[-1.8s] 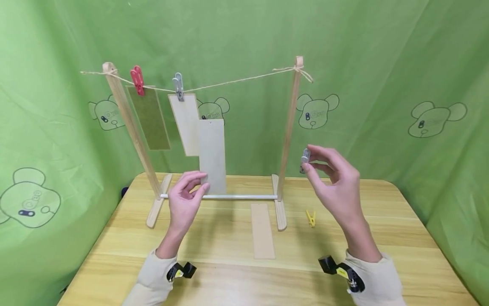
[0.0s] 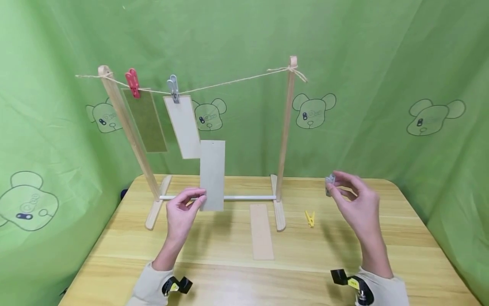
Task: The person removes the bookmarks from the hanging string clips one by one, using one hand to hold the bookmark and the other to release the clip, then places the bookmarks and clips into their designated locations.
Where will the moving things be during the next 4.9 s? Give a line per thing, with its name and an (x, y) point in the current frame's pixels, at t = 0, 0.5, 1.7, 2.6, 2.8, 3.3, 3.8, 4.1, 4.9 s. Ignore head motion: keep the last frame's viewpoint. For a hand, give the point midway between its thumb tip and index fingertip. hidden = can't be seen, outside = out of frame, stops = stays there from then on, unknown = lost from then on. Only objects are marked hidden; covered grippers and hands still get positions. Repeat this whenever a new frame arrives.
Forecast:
grey bookmark: (212, 175) (212, 179) (225, 195) (232, 216) (234, 219) (237, 229) (237, 231) (238, 231) (241, 234)
grey clothespin: (329, 185) (333, 188) (336, 206) (330, 216) (330, 217) (329, 219) stops
left hand: (217, 194) (218, 197) (231, 211) (239, 228) (240, 230) (243, 237) (244, 240) (245, 240) (245, 244)
right hand: (341, 179) (343, 182) (344, 199) (339, 210) (339, 210) stops

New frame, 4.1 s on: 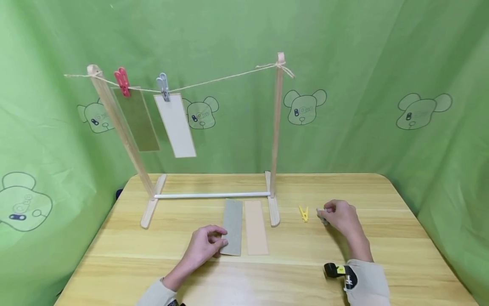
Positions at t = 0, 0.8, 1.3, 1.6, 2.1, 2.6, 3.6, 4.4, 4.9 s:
left hand: (239, 236) (240, 240) (237, 227) (233, 216) (224, 201) (215, 191) (191, 169) (188, 158) (189, 154)
right hand: (332, 209) (333, 209) (333, 201) (328, 194) (316, 177) (313, 170) (295, 156) (270, 143) (252, 140)

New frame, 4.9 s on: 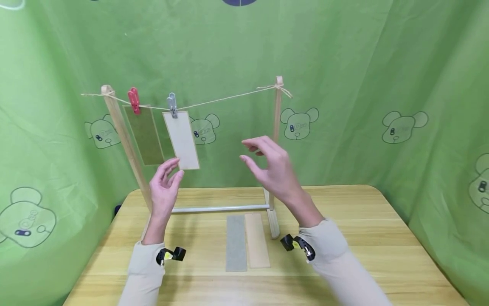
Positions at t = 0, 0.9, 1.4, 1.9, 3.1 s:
right hand: (254, 151) (236, 131) (224, 120) (213, 107) (182, 97)

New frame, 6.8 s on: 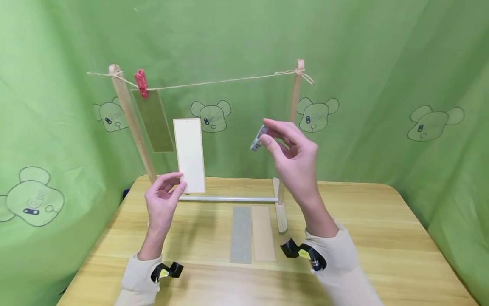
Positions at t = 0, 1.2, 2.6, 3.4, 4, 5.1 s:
white bookmark: (189, 156) (190, 163) (199, 170) (206, 192) (212, 202) (212, 214)
grey clothespin: (259, 138) (298, 170) (307, 184) (304, 191) (305, 194) (302, 207)
left hand: (196, 179) (196, 186) (203, 192) (210, 210) (215, 219) (215, 229)
right hand: (275, 131) (314, 166) (318, 179) (315, 185) (315, 189) (312, 200)

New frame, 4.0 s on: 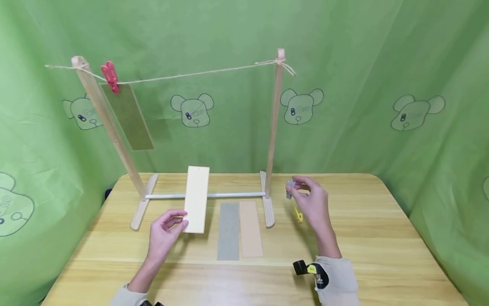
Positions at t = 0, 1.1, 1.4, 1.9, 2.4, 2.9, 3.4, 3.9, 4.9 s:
white bookmark: (196, 200) (197, 212) (198, 216) (201, 224) (204, 229) (205, 232) stops
grey clothespin: (290, 189) (288, 201) (288, 202) (288, 204) (287, 209) (286, 212) (286, 213) (286, 214) (284, 217)
left hand: (200, 217) (201, 227) (202, 230) (205, 235) (210, 242) (211, 245) (209, 246) (204, 231) (183, 199)
right hand: (301, 182) (299, 193) (298, 195) (298, 196) (296, 201) (296, 205) (296, 204) (297, 200) (296, 187)

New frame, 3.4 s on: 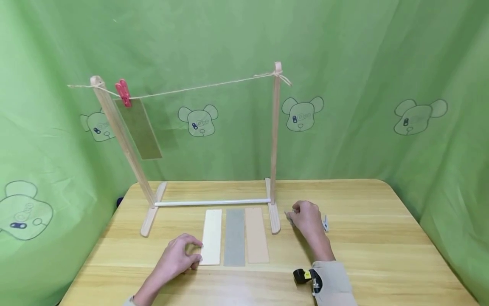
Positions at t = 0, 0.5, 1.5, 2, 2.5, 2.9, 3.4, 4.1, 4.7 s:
left hand: (215, 251) (210, 237) (190, 205) (177, 194) (163, 183) (155, 175) (149, 168) (149, 159) (151, 153)
right hand: (301, 209) (302, 205) (300, 192) (288, 181) (276, 171) (265, 165) (256, 158) (241, 152) (231, 144)

